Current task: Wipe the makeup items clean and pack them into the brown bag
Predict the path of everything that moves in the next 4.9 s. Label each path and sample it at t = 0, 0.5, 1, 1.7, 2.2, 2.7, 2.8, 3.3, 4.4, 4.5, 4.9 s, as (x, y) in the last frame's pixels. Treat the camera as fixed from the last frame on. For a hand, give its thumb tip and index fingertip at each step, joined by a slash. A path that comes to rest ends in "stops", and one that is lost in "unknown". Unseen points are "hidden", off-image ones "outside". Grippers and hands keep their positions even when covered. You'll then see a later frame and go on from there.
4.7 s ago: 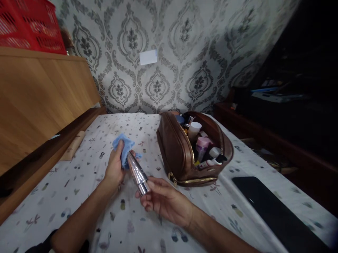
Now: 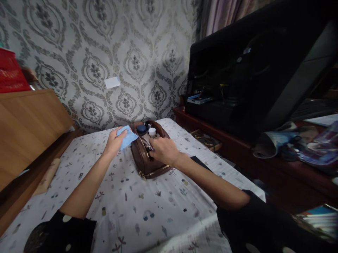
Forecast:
blue cleaning cloth: (127, 138) (100, 167) (59, 182) (56, 179) (76, 173) (100, 185) (100, 188) (105, 189) (104, 190) stops
beige cosmetic tube: (48, 176) (48, 176) (48, 176) (54, 168) (79, 166) (107, 176) (109, 178) (112, 180) (104, 182) stops
left hand: (131, 129)/(130, 130) (101, 157)/(102, 156) (62, 182)/(63, 177) (58, 174)/(50, 177) (74, 173)/(75, 168) (99, 183)/(104, 174) (100, 186)/(105, 175) (111, 184)/(109, 180) (109, 181)/(104, 182) stops
right hand: (151, 151)/(152, 146) (161, 149)/(159, 149) (157, 160)/(155, 158) (118, 193)/(113, 198) (117, 190)/(115, 190) (120, 172)/(124, 174) (120, 173)/(124, 177) (116, 184)/(120, 179) (118, 187)/(116, 178) (118, 187)/(116, 177) (117, 190)/(118, 172)

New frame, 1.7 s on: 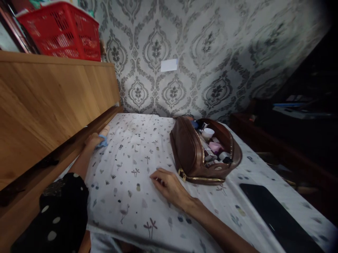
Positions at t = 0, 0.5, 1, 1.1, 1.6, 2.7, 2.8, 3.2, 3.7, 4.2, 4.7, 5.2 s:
blue cleaning cloth: (102, 141) (118, 143) (138, 164) (138, 167) (144, 170) (141, 170) (141, 170) (141, 171) (145, 169) (147, 168) (143, 157) (140, 165)
beige cosmetic tube: (104, 132) (123, 138) (154, 161) (156, 164) (160, 168) (152, 166) (152, 166) (150, 166) (154, 161) (167, 168) (159, 172) (161, 173)
left hand: (104, 138)/(99, 138) (116, 143)/(118, 138) (138, 162)/(143, 155) (139, 165)/(144, 157) (150, 168)/(148, 163) (148, 165)/(143, 163) (148, 165)/(142, 163) (146, 164)/(143, 164) (152, 167)/(147, 161) (152, 155)/(149, 162) (142, 138)/(150, 143) (142, 162)/(149, 151)
right hand: (155, 180)/(150, 182) (154, 177)/(152, 175) (163, 162)/(163, 165) (161, 163)/(163, 167) (156, 171)/(159, 167) (157, 175)/(157, 166) (158, 175)/(157, 165) (155, 177)/(159, 160) (155, 174)/(158, 162) (157, 177)/(154, 166) (152, 185)/(150, 176) (158, 184)/(151, 180)

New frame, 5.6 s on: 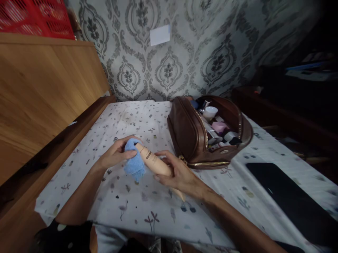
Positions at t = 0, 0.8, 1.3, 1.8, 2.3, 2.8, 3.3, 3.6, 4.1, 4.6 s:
blue cleaning cloth: (134, 161) (134, 165) (135, 164) (138, 166) (136, 170) (132, 174) (141, 184) (135, 169) (156, 156) (123, 177)
beige cosmetic tube: (157, 166) (159, 173) (154, 166) (157, 169) (154, 171) (156, 179) (156, 166) (155, 152) (139, 160) (143, 160)
left hand: (139, 152)/(142, 147) (140, 147)/(145, 144) (141, 148)/(144, 143) (137, 143)/(147, 143) (138, 141)/(140, 151) (133, 139)/(139, 150) (161, 160)/(161, 159) (157, 162)/(156, 154) (161, 158)/(158, 153) (138, 153)/(133, 158)
right hand: (154, 177)/(154, 160) (159, 163)/(149, 161) (151, 180)/(150, 161) (152, 177)/(150, 172) (149, 180)/(146, 172) (156, 175)/(145, 179) (151, 168)/(144, 169) (153, 166)/(151, 165) (158, 164)/(159, 156) (158, 159)/(162, 160)

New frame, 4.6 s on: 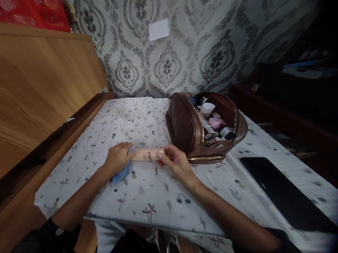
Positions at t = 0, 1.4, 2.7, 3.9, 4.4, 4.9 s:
blue cleaning cloth: (121, 171) (140, 154) (127, 154) (125, 156) (155, 152) (148, 151)
beige cosmetic tube: (141, 155) (149, 154) (142, 154) (142, 152) (136, 150) (145, 140)
left hand: (136, 148)/(132, 153) (132, 161)/(144, 149) (132, 156)/(131, 146) (129, 139)/(130, 145) (157, 155)/(158, 151) unknown
right hand: (156, 153)/(160, 155) (155, 160)/(155, 150) (154, 158)/(157, 152) (153, 157)/(155, 151) (153, 158)/(158, 159) (163, 148)/(162, 149)

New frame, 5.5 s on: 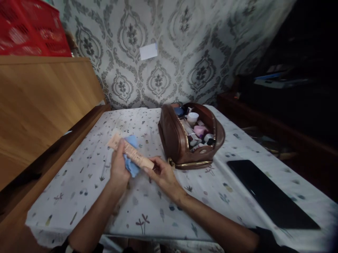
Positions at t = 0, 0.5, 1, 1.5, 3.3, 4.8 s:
blue cleaning cloth: (131, 158) (131, 143) (177, 115) (171, 123) (171, 131) (174, 131)
beige cosmetic tube: (130, 152) (145, 141) (220, 115) (202, 120) (186, 130) hidden
left hand: (122, 138)/(126, 146) (121, 108)/(124, 121) (173, 93)/(169, 105) (170, 111)/(168, 113) (171, 118)/(166, 115) (173, 118)/(170, 112)
right hand: (141, 168)/(143, 165) (153, 166)/(157, 163) (230, 130)/(223, 129) (203, 128)/(205, 124) (168, 111)/(171, 110) unknown

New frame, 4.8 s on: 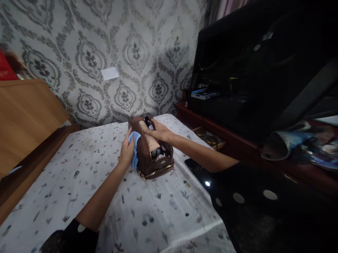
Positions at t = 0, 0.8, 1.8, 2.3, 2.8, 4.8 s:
blue cleaning cloth: (135, 146) (131, 143) (102, 154) (95, 155) stops
left hand: (135, 133)/(134, 127) (134, 131)/(133, 125) (108, 154)/(108, 156) (130, 116)/(134, 125) (135, 112)/(136, 112) (140, 122)/(147, 115)

